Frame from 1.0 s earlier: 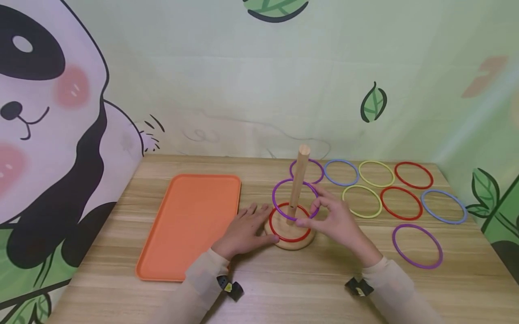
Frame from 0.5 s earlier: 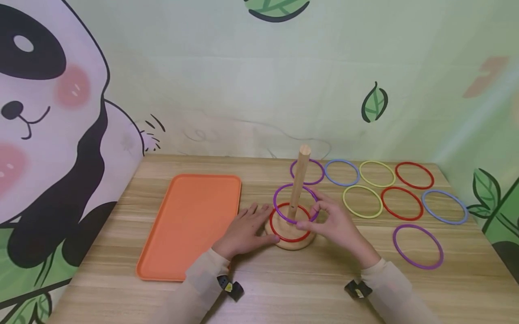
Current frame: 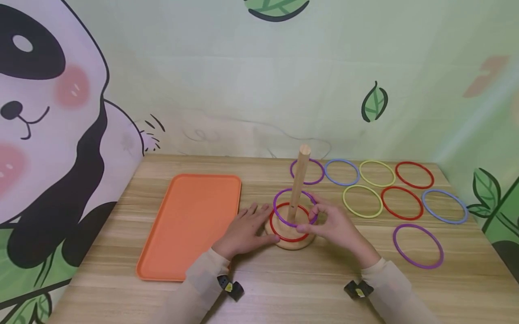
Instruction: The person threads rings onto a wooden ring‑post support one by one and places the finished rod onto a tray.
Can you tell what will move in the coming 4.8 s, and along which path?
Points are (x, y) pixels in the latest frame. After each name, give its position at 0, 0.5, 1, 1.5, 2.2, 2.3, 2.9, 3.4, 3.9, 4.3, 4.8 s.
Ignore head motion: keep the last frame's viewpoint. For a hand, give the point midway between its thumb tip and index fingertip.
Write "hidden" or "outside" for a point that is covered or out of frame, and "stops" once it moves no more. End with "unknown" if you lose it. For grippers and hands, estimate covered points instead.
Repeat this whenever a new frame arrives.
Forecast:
purple plastic ring: (295, 208) (292, 218) stops
purple plastic ring: (307, 171) (307, 171) (307, 171) (307, 171) (307, 171) (307, 171) (307, 171) (307, 171) (307, 171) (307, 175) (306, 182)
right hand: (298, 221) (296, 228) (296, 228) (293, 224) (291, 218) (292, 217) (290, 217) (299, 203) (304, 182) (302, 187) (304, 194)

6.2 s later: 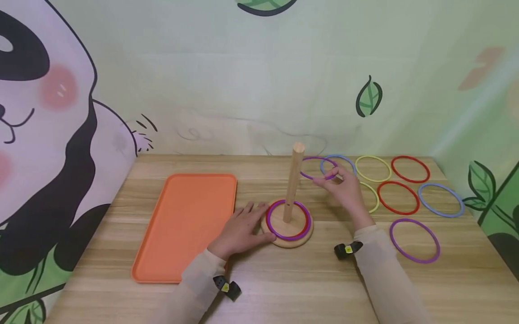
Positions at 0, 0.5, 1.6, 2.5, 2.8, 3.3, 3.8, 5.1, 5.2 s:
purple plastic ring: (318, 168) (322, 162) (339, 145) (344, 139) (343, 139) (339, 137) (332, 140) (312, 146) (311, 147)
right hand: (314, 178) (319, 172) (338, 160) (345, 158) (343, 159) (341, 157) (333, 161) (315, 170) (314, 170)

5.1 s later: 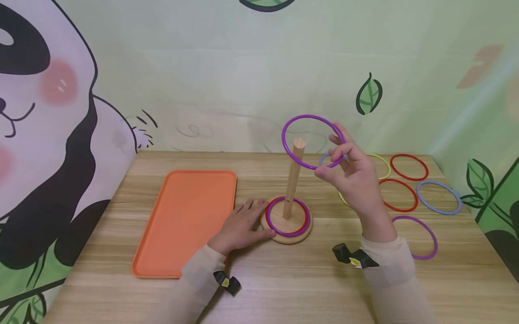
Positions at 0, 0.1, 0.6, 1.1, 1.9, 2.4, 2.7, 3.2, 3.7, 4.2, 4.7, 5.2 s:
purple plastic ring: (313, 142) (312, 143) (306, 147) (304, 149) (296, 162) (293, 173) (294, 176) (295, 191) (295, 199) (293, 204) (291, 210) (290, 213)
right hand: (316, 166) (315, 166) (310, 169) (307, 173) (300, 183) (298, 190) (298, 193) (298, 204) (298, 210) (296, 214) (295, 219) (292, 220)

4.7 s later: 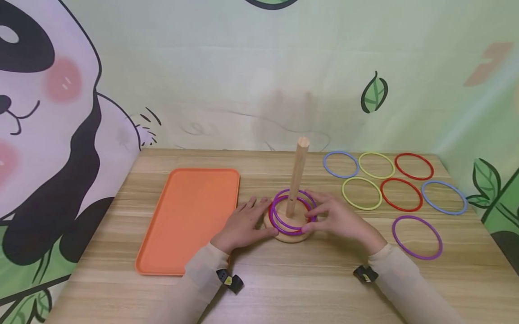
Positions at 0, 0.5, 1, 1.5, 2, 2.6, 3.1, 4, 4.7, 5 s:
yellow plastic ring: (362, 193) (362, 193) (362, 193) (362, 193) (360, 189) (372, 186) (362, 188) (353, 184) (365, 169) (364, 164)
right hand: (298, 218) (295, 219) (298, 209) (350, 194) (353, 199) (361, 194) (355, 200) (349, 199) (362, 182) (363, 177)

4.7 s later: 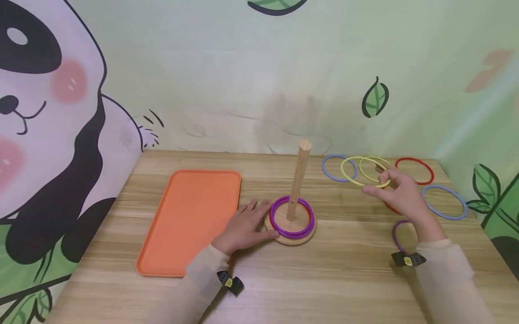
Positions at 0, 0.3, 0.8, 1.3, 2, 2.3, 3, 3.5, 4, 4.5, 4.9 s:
yellow plastic ring: (366, 172) (365, 167) (366, 154) (366, 145) (369, 134) (372, 131) (357, 129) (343, 130) (328, 134) (318, 140) (311, 143)
right hand: (362, 185) (363, 180) (364, 170) (364, 163) (367, 154) (370, 153) (360, 152) (345, 151) (333, 156) (326, 162) (321, 167)

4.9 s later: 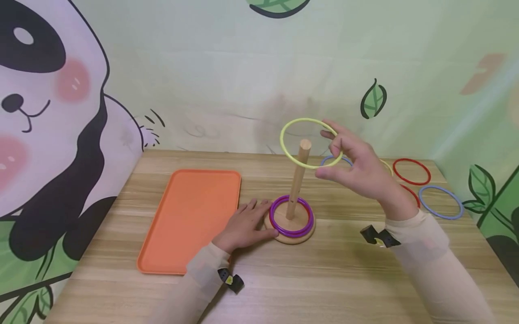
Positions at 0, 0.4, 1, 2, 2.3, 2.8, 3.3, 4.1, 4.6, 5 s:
yellow plastic ring: (311, 143) (308, 149) (306, 158) (308, 169) (308, 173) (306, 181) (302, 192) (297, 203) (296, 205) (294, 208)
right hand: (321, 166) (316, 173) (314, 180) (313, 189) (313, 192) (311, 200) (304, 209) (298, 217) (298, 219) (296, 222)

